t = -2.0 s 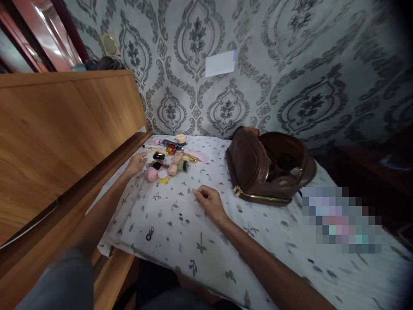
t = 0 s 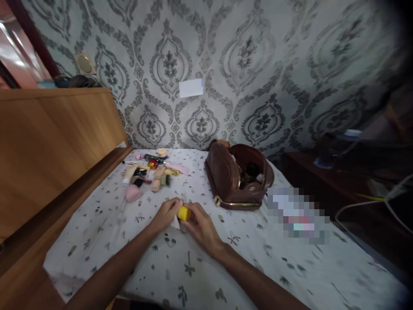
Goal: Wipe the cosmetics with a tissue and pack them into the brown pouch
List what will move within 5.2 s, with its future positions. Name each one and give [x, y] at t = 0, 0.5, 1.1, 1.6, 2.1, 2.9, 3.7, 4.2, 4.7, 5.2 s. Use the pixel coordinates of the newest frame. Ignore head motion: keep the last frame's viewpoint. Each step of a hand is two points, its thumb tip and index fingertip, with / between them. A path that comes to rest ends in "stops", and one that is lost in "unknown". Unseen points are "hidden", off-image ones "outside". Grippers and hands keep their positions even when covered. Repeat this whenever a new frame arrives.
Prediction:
small jar with yellow lid: [185, 214] [185, 214] [189, 209] [183, 209] [179, 204] [167, 195] stops
pink and white cream tube: [139, 157] [139, 157] [139, 157] [139, 157] [139, 157] [139, 157] [155, 164] [170, 171] [193, 211] [193, 226]
white tissue: [176, 220] [175, 221] [180, 209] hidden hidden [132, 164] hidden hidden [183, 200] [207, 206]
left hand: [183, 200]/[179, 211] [182, 201]/[183, 209] [184, 206]/[188, 204] [186, 212]/[188, 205] [183, 207]/[181, 203] [135, 162]/[136, 162] unknown
right hand: [183, 220]/[181, 207] [187, 220]/[180, 206] [185, 214]/[187, 205] [185, 216]/[183, 205] [176, 211]/[177, 208] [167, 202]/[168, 191] [164, 203]/[168, 191] [176, 187]/[172, 183] [196, 208]/[193, 217] [195, 212]/[189, 219]

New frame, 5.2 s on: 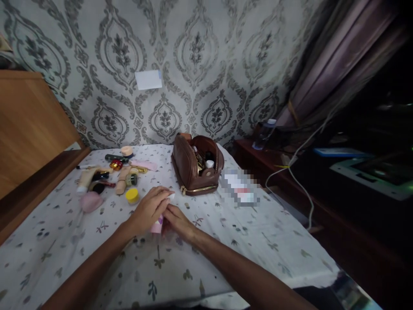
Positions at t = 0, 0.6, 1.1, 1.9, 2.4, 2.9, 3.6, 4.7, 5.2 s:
pink and white cream tube: [160, 219] [154, 214] [159, 213] [168, 196] [164, 197] [157, 201] [158, 224] [171, 205] [162, 207]
white tissue: [170, 197] [148, 191] [155, 192] [153, 215] [147, 211] [143, 204] [152, 202] hidden [149, 204]
left hand: [168, 199]/[174, 196] [150, 182]/[148, 190] [163, 193]/[156, 196] [158, 193]/[155, 206] [143, 185]/[146, 202] [140, 183]/[143, 194] [155, 191]/[152, 199] [170, 210]/[175, 207] [149, 198]/[152, 201]
right hand: [158, 206]/[155, 214] [156, 212]/[151, 214] [159, 207]/[155, 207] [170, 195]/[169, 194] [163, 200]/[166, 199] [161, 202]/[163, 215] [156, 214]/[161, 206] [169, 211]/[170, 206] [168, 212]/[170, 207]

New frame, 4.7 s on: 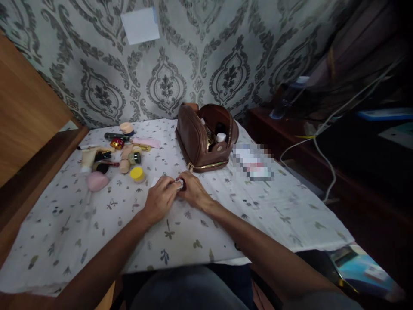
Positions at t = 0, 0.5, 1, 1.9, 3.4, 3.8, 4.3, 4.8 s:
pink and white cream tube: [179, 183] [169, 185] [168, 181] [167, 180] [164, 175] [167, 177] [166, 171] [166, 171]
white tissue: hidden [156, 183] [178, 183] [177, 184] [174, 180] [156, 177] [150, 172] [175, 180]
left hand: [177, 188]/[183, 185] [155, 177]/[159, 179] [177, 190]/[182, 186] [176, 190]/[181, 185] [172, 184]/[178, 176] [157, 175]/[160, 167] [151, 171]/[153, 164] [171, 187]/[178, 179]
right hand: [177, 189]/[177, 184] [176, 190]/[178, 185] [178, 187]/[178, 183] [178, 188]/[176, 176] [174, 177]/[174, 178] [174, 175]/[174, 176] [176, 173]/[174, 172] [175, 175]/[173, 177]

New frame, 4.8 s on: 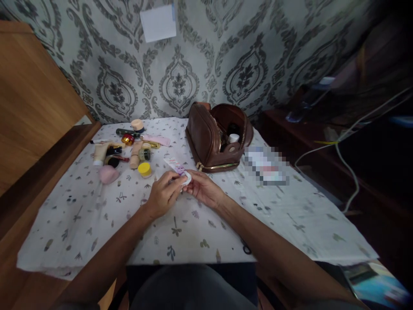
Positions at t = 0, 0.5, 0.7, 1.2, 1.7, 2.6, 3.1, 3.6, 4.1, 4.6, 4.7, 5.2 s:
pink and white cream tube: [177, 169] [178, 174] [177, 174] [186, 169] [259, 108] [233, 134] [234, 139] hidden hidden hidden hidden hidden
white tissue: [186, 178] [166, 176] [168, 181] [174, 189] [180, 181] [180, 187] stops
left hand: [181, 185]/[189, 178] [169, 167]/[169, 160] [176, 172]/[178, 171] [185, 180]/[184, 177] [186, 181]/[184, 185] [188, 184]/[185, 189] [187, 185]/[185, 185] [188, 186]/[187, 186] stops
right hand: [186, 173]/[183, 175] [178, 188]/[175, 179] [176, 188]/[174, 181] [183, 177]/[183, 172] [264, 101]/[262, 113] [236, 136]/[229, 128] [227, 139]/[228, 142] [230, 140]/[226, 141] [239, 137]/[225, 138] [234, 134]/[226, 137] [231, 135]/[226, 137] [231, 136]/[229, 141]

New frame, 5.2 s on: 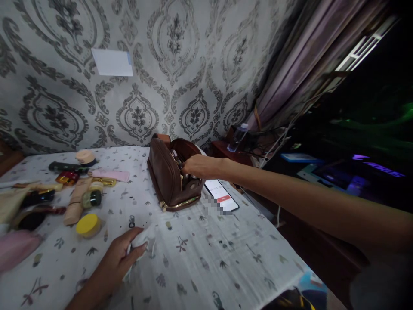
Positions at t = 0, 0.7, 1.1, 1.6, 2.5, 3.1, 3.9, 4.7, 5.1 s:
small jar with yellow lid: [88, 226] [88, 226] [88, 226] [88, 226] [88, 226] [88, 226] [88, 226] [107, 235] [118, 239]
white tissue: [142, 244] [142, 243] [142, 244] [143, 244] [143, 243] [142, 243] [134, 234] [96, 217] [108, 229]
left hand: [147, 240]/[150, 236] [147, 242]/[148, 242] [146, 242]/[148, 241] [146, 241]/[150, 237] [146, 242]/[147, 235] [145, 242]/[147, 233] [138, 235]/[139, 237] [98, 220]/[94, 218] [115, 226]/[117, 233]
right hand: [188, 171]/[188, 176] [194, 173]/[192, 169] [196, 171]/[195, 169] [195, 174]/[191, 168] [194, 170]/[192, 174] [194, 172]/[191, 174] [150, 223]/[170, 229] [112, 245]/[113, 245] [105, 261]/[112, 235]

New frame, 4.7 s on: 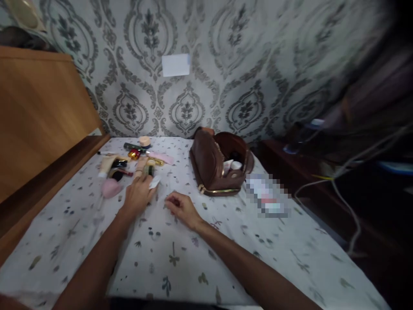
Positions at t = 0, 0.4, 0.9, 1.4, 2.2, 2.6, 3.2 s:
small jar with yellow lid: [162, 196] [169, 201] [169, 201] [195, 191] [230, 147] [228, 149] [231, 154]
white tissue: [154, 183] [165, 191] [162, 189] [165, 195] [169, 196] [172, 197] [173, 197]
left hand: [156, 185]/[153, 183] [170, 189]/[169, 196] [168, 185]/[168, 195] [166, 183]/[164, 200] [172, 187]/[167, 205] stops
right hand: [165, 203]/[165, 204] [161, 211]/[165, 197] [165, 212]/[166, 196] [186, 206]/[189, 184] [217, 145]/[224, 150] [218, 148]/[223, 153] [226, 160]/[229, 154]

